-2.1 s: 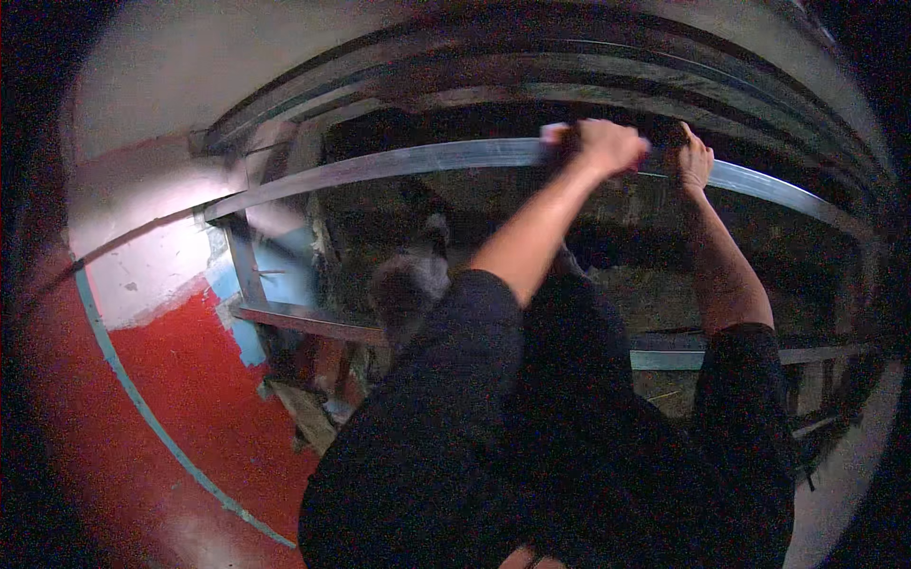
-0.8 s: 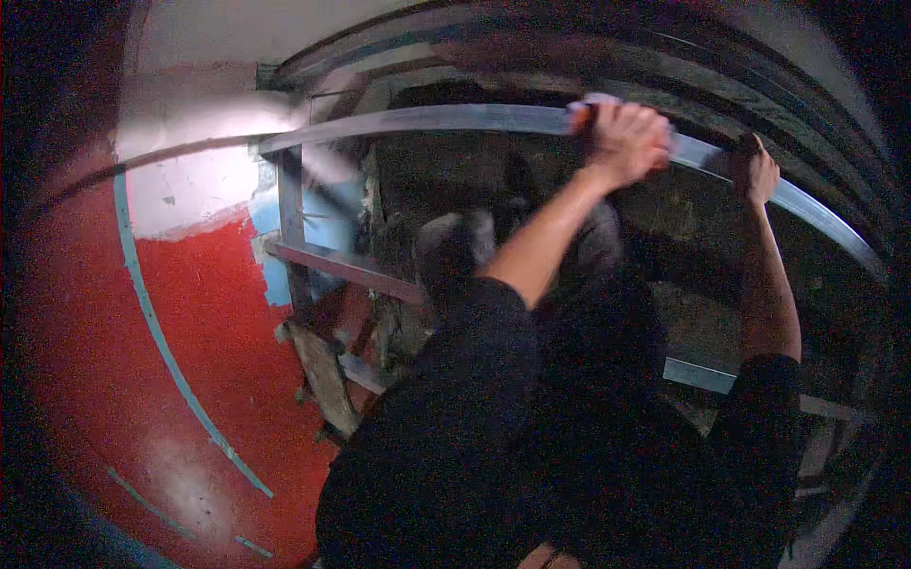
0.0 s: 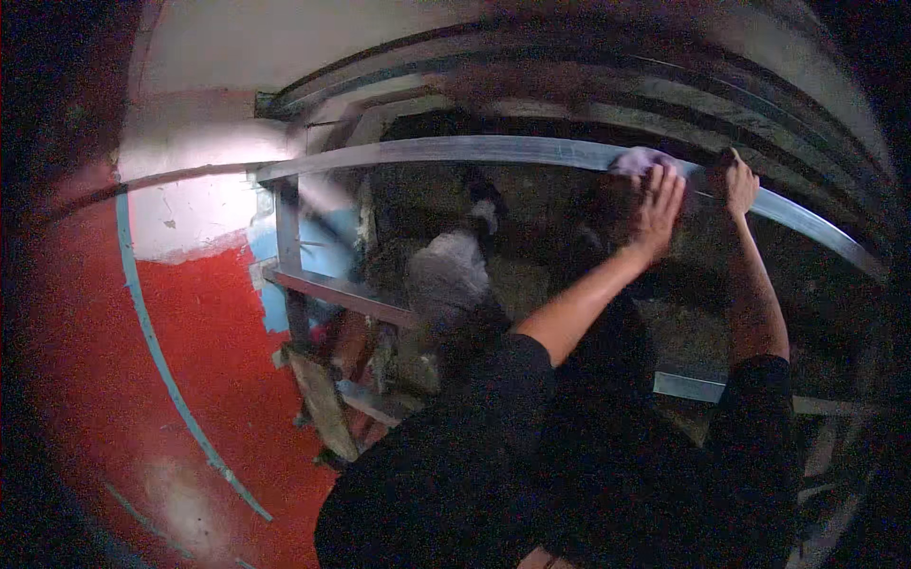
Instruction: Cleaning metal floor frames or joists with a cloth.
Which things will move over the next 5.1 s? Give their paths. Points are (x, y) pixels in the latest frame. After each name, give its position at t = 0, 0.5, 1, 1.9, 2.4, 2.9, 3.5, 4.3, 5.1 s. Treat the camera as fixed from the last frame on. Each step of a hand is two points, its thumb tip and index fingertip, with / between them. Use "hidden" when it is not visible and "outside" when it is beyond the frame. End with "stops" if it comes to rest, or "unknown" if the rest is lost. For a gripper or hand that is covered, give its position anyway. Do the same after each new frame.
multicolored cleaning cloth: (645, 174) (439, 149) (625, 168) (435, 154) (427, 149) (623, 149) (403, 146) (528, 149) (532, 151)
left hand: (669, 210)/(678, 177) (459, 171)/(437, 130) (635, 215)/(649, 168) (457, 175)/(440, 137) (442, 170)/(429, 132) (672, 179)/(678, 149) (417, 154)/(420, 137) (555, 175)/(565, 151) (557, 176)/(565, 154)
right hand: (729, 165)/(731, 145) (737, 170)/(738, 153) (737, 168)/(739, 149) (729, 166)/(733, 148) (732, 166)/(735, 149) (735, 165)/(737, 145) (732, 180)/(736, 157) (711, 192)/(719, 181) (720, 176)/(727, 170)

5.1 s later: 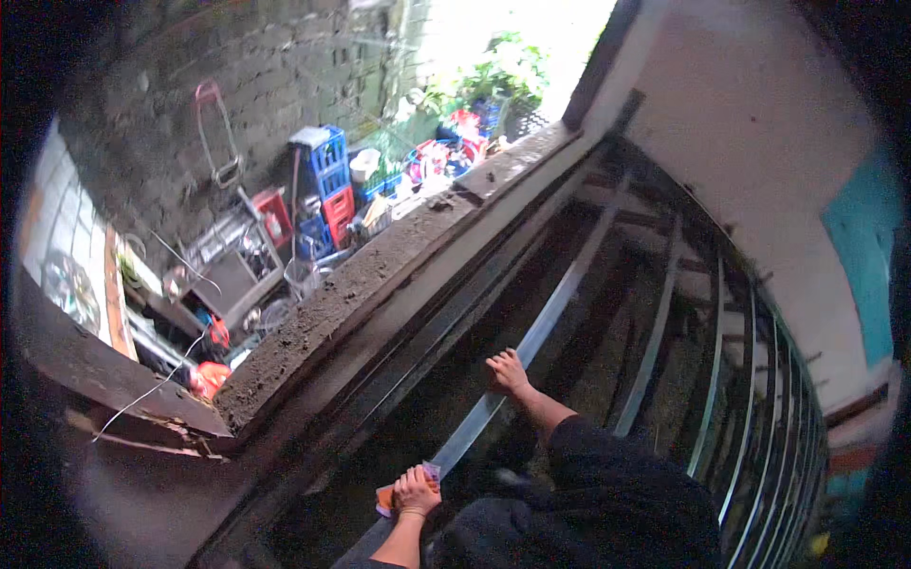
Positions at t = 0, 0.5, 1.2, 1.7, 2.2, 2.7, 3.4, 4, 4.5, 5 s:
multicolored cleaning cloth: (407, 489) (403, 478) (328, 557) (510, 321) (392, 480) (399, 469) (462, 397) (349, 526) (502, 359) (372, 519)
left hand: (434, 484)/(422, 470) (417, 470)/(407, 460) (336, 539)/(328, 527) (526, 327)/(515, 307) (405, 462)/(406, 471) (412, 470)/(399, 467) (468, 413)/(458, 386) (361, 540)/(345, 517) (504, 365)/(492, 349) (379, 528)/(366, 504)
right hand: (488, 367)/(486, 360) (485, 469)/(482, 466) (584, 432)/(611, 420) (596, 444)/(611, 439) (592, 440)/(613, 424) (592, 437)/(610, 424) (592, 441)/(600, 435) (594, 440)/(623, 425) stops

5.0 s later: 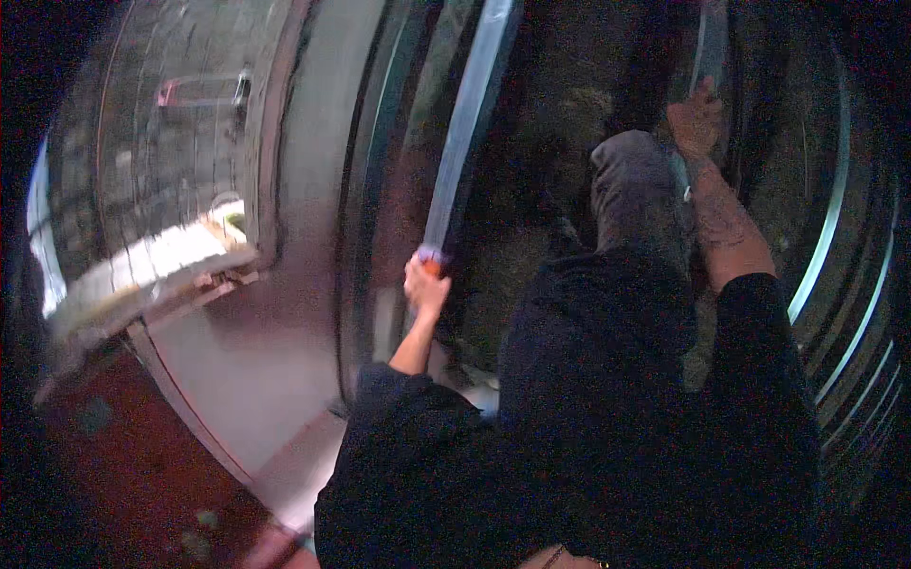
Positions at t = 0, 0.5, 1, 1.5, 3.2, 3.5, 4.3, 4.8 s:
multicolored cleaning cloth: (431, 265) (426, 245) (490, 15) (428, 292) (408, 276) (423, 282) (421, 287) (423, 330)
left hand: (445, 272)/(418, 251) (436, 257)/(418, 242) (498, 28)/(467, 12) (439, 300)/(412, 282) (399, 273)/(398, 271) (421, 275)/(394, 277) (450, 272)/(415, 261) (430, 337)/(399, 329)
right hand: (678, 105)/(708, 82) (660, 97)/(683, 70) (684, 106)/(713, 85) (680, 97)/(706, 82) (697, 86)/(701, 70) (687, 94)/(693, 75) (676, 121)/(686, 96) (687, 112)/(702, 85)

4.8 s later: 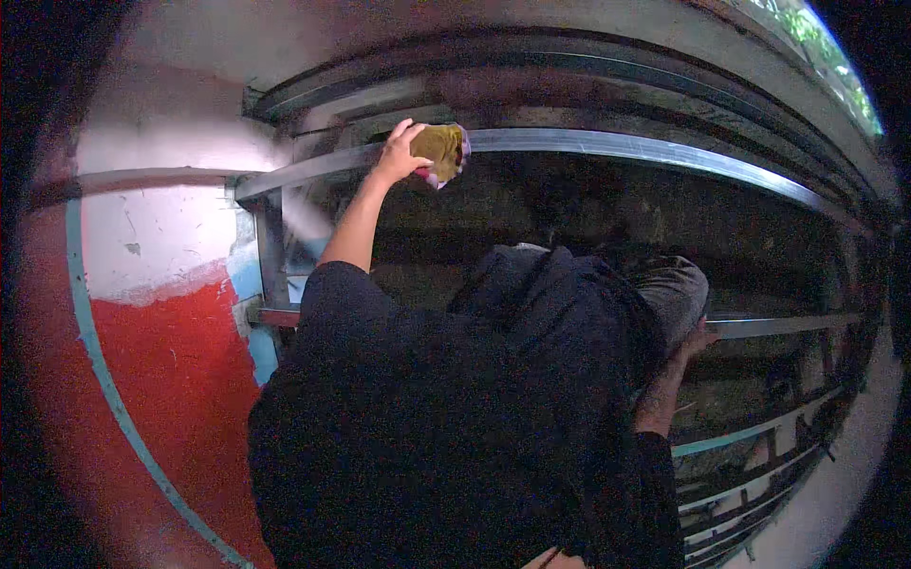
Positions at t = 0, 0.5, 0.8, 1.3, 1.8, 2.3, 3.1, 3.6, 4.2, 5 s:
multicolored cleaning cloth: (438, 152) (515, 142) (692, 157) (760, 177) (475, 130) (627, 148) (589, 127) (620, 133) (706, 150) (666, 158)
left hand: (433, 163)/(427, 125) (505, 163)/(511, 115) (666, 163)/(687, 129) (740, 177)/(753, 155) (467, 152)/(485, 116) (615, 143)/(630, 121) (598, 141)/(600, 122) (610, 138)/(618, 123) (690, 151)/(709, 132) (647, 153)/(667, 130)
right hand: (702, 322)/(723, 328) (725, 323)/(739, 347) (703, 312)/(726, 336) (708, 320)/(730, 345) (710, 320)/(735, 338) (708, 318)/(732, 341) (707, 311)/(716, 316) (716, 314)/(735, 343) (712, 309)/(726, 332) (706, 316)/(727, 329)

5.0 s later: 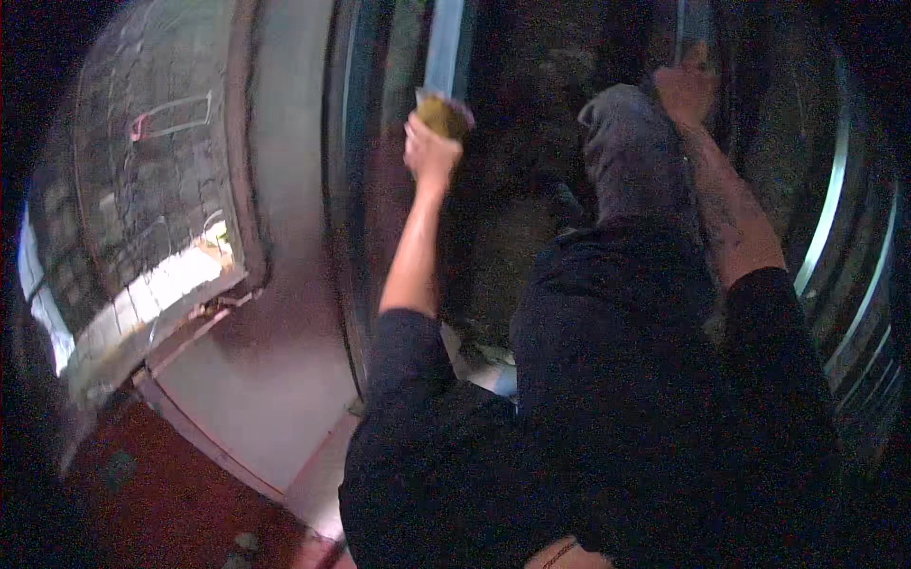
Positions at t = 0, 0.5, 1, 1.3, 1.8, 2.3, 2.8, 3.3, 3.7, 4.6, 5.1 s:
multicolored cleaning cloth: (443, 117) (440, 10) (425, 298) (413, 292) (415, 290) (420, 308) (422, 265) (427, 64) (445, 222) (429, 75) (433, 169)
left hand: (439, 140)/(408, 118) (454, 33)/(408, 5) (435, 305)/(405, 287) (410, 297)/(404, 296) (428, 279)/(410, 264) (457, 245)/(424, 231) (423, 255)/(418, 259) (426, 54)/(440, 64) (426, 230)/(442, 230) (444, 74)/(423, 70) (415, 173)/(425, 172)
right hand: (656, 72)/(674, 47) (644, 64)/(682, 41) (667, 51)/(696, 28) (652, 48)/(682, 27) (650, 52)/(682, 24) (645, 56)/(680, 27) (658, 68)/(692, 43) (647, 81)/(680, 49) (660, 78)/(695, 50) (647, 84)/(674, 55) (647, 76)/(673, 52)

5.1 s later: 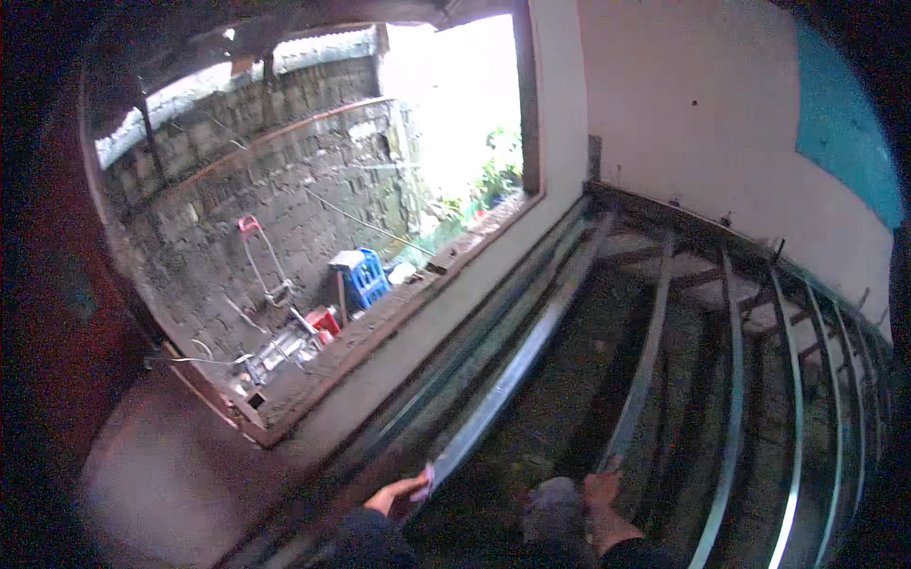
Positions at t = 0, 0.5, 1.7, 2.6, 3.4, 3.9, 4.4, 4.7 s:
multicolored cleaning cloth: (420, 486) hidden (445, 453) outside outside outside (354, 556) (442, 461)
left hand: (407, 481)/(410, 485) outside (453, 473)/(431, 444) outside outside outside (361, 561)/(352, 556) (445, 469)/(431, 446)
right hand: (587, 472)/(610, 454) (580, 469)/(602, 451) (588, 477)/(617, 456) (664, 420)/(670, 411) (785, 356)/(778, 359) (680, 548)/(675, 557) (598, 465)/(616, 452) (593, 476)/(612, 457)

